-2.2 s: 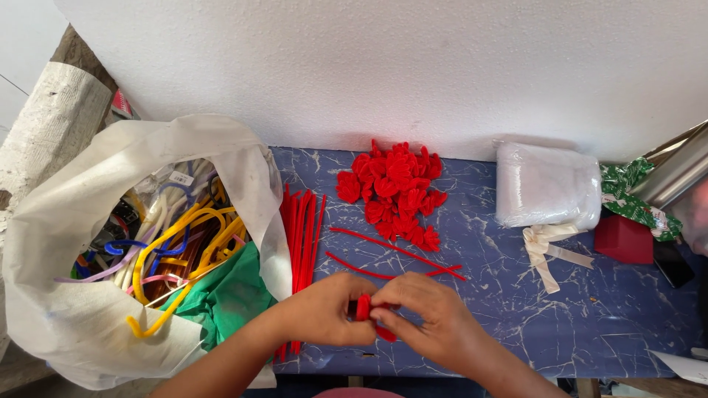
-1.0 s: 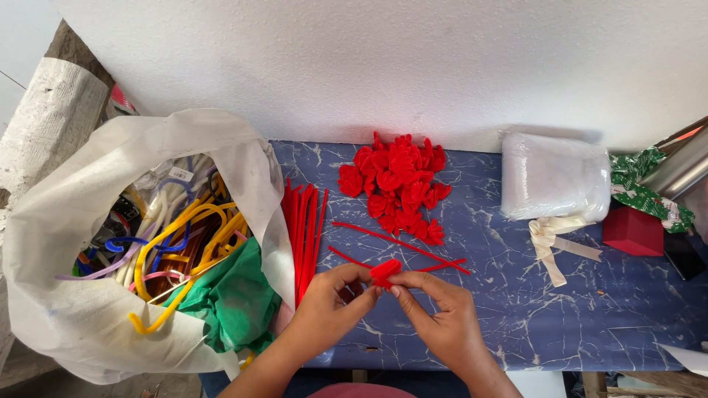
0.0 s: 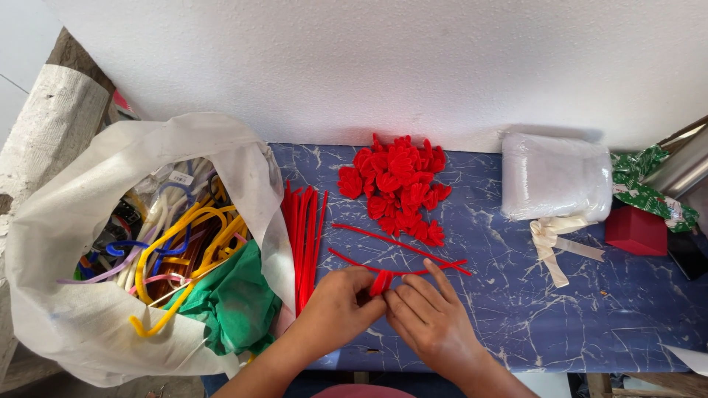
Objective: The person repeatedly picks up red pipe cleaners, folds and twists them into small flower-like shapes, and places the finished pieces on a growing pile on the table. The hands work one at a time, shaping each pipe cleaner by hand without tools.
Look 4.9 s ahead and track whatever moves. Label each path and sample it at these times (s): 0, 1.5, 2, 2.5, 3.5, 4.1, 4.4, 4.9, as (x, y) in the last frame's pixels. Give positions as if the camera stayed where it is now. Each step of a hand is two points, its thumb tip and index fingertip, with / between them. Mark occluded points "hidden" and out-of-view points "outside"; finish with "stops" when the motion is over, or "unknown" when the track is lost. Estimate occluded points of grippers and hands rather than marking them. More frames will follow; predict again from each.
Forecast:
red pipe cleaner flower: (379, 283) (379, 280) (369, 264) (374, 254) (369, 256) (371, 257) (370, 268) (374, 272)
left hand: (380, 300)/(362, 309) (378, 295)/(358, 300) (363, 278)/(348, 282) (368, 252)/(365, 245) (363, 255)/(368, 260) (368, 262)/(360, 275) (365, 274)/(351, 281) (371, 278)/(353, 284)
right hand: (386, 303)/(388, 297) (391, 295)/(394, 296) (372, 272)/(370, 290) (382, 253)/(377, 250) (382, 262)/(375, 257) (373, 268)/(374, 258) (371, 275)/(374, 271) (377, 277)/(374, 291)

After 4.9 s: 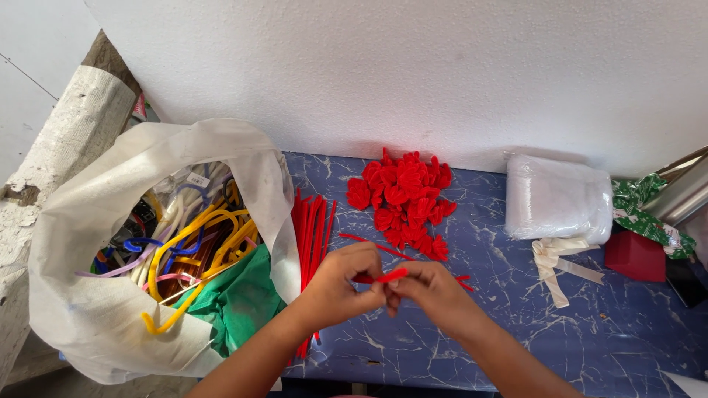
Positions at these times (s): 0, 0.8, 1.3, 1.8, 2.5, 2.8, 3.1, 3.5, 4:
red pipe cleaner flower: (385, 277) (379, 293) (376, 289) (376, 299) (372, 303) (376, 293) (382, 288) (368, 253) (362, 250)
left hand: (382, 284)/(366, 288) (373, 300)/(366, 298) (374, 288)/(371, 290) (380, 285)/(368, 293) (372, 292)/(360, 299) (381, 293)/(370, 297) (375, 289)/(375, 286) (367, 257)/(364, 264) (354, 253)/(357, 259)
right hand: (387, 284)/(384, 296) (392, 296)/(380, 285) (391, 289)/(382, 280) (393, 287)/(388, 283) (389, 290)/(383, 289) (384, 292)/(398, 308) (390, 284)/(390, 298) (387, 278)/(383, 285) (378, 272)/(372, 265)

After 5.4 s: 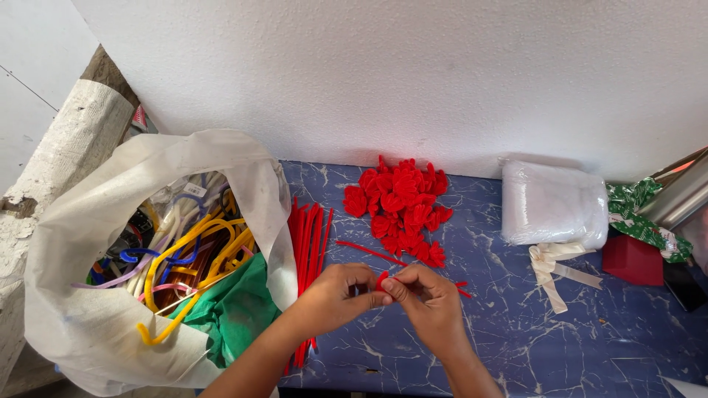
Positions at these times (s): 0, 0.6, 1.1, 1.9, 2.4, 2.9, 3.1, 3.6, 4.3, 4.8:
left hand: (393, 298)/(376, 304) (388, 288)/(370, 297) (387, 289)/(371, 303) (387, 280)/(384, 290) (388, 287)/(374, 302) (389, 290)/(367, 305) (381, 288)/(352, 295) (370, 274)/(373, 269) (375, 280)/(378, 276) (380, 280)/(381, 278)
right hand: (385, 284)/(389, 295) (392, 279)/(388, 274) (388, 271)/(386, 286) (392, 274)/(391, 279) (380, 276)/(380, 284) (387, 278)/(387, 285) (374, 275)/(373, 287) (396, 266)/(379, 280) (382, 286)/(373, 284) (376, 292)/(369, 288)

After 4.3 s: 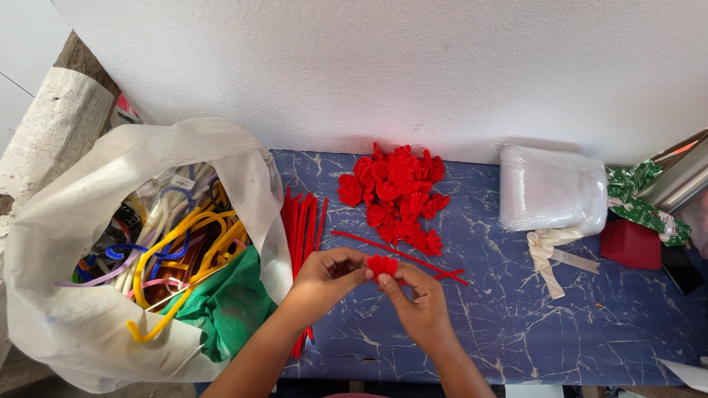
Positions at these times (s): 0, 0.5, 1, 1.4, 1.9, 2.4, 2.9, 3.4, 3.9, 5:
red pipe cleaner flower: (382, 266) (377, 271) (381, 268) (395, 228) hidden hidden hidden hidden hidden hidden
red pipe cleaner: (402, 254) (402, 254) (402, 254) (402, 254) (402, 254) (393, 268) (384, 272) (383, 266) (401, 260) (378, 255)
red pipe cleaner: (446, 275) (446, 275) (446, 275) (446, 275) (446, 275) (446, 275) (383, 301) (439, 280) stops
left hand: (373, 272)/(376, 268) (378, 272)/(379, 269) (378, 271)/(379, 265) (345, 265)/(354, 271) (338, 295)/(341, 291) (323, 268)/(326, 266) (316, 288)/(320, 292) (315, 270)/(321, 247) (337, 278)/(353, 276) (362, 286)/(370, 287)
right hand: (380, 278)/(371, 276) (375, 284)/(367, 280) (377, 282)/(372, 293) (398, 232)/(398, 252) (422, 264)/(415, 257) (447, 285)/(441, 282) (460, 289)/(447, 279) (447, 284)/(445, 282) (469, 279)/(469, 271) (367, 296)/(364, 293)

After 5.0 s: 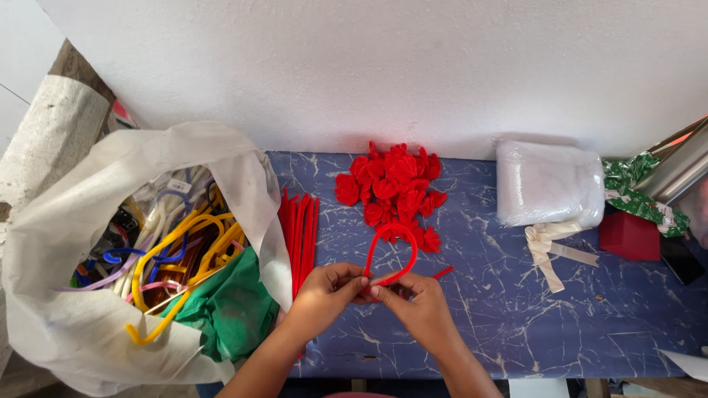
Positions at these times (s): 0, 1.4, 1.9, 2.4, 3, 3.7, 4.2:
red pipe cleaner: (394, 227) (408, 224) (400, 215) (402, 215) (420, 238) (377, 244) (375, 239)
left hand: (368, 280)/(376, 280) (373, 297)/(377, 302) (371, 308)/(377, 304) (374, 303)/(373, 300) (373, 308)/(374, 315) (343, 256)/(339, 266) (339, 254)/(338, 265)
right hand: (374, 289)/(370, 287) (375, 288)/(373, 288) (374, 287)/(372, 286) (372, 290)/(373, 293) (374, 298)/(371, 297) (407, 235)/(407, 230) (406, 246)/(406, 239)

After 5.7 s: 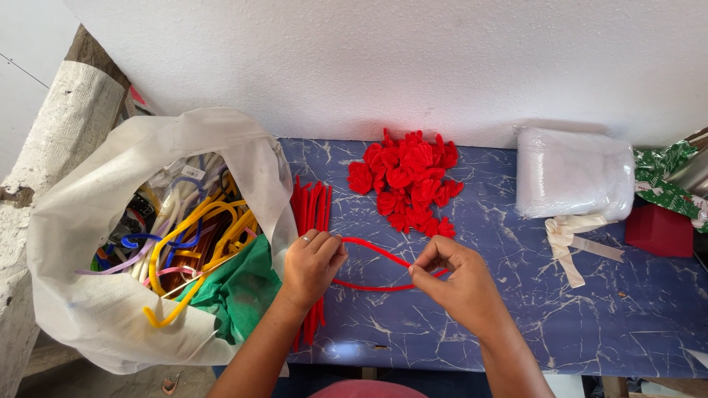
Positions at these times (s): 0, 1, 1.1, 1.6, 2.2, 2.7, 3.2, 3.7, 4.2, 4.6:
red pipe cleaner: (375, 248) (393, 240) (398, 244) (399, 258) (399, 268) (399, 269) (388, 262) (381, 262) (388, 270) (382, 264)
left hand: (335, 238)/(332, 255) (374, 274)/(372, 280) (383, 281)/(381, 285) (389, 284)/(389, 290) (385, 294)/(378, 301) (385, 294)/(377, 302) (376, 287)/(367, 296) (367, 277)/(361, 286) (386, 287)/(380, 296) (385, 283)/(379, 289)
right hand: (410, 270)/(420, 275) (399, 285)/(407, 275) (395, 282)/(398, 272) (388, 281)/(391, 283) (412, 256)/(401, 250) (391, 270)/(392, 265) (409, 258)/(398, 259) (406, 275)/(399, 272) (392, 280)/(394, 280) (388, 273)/(387, 272)

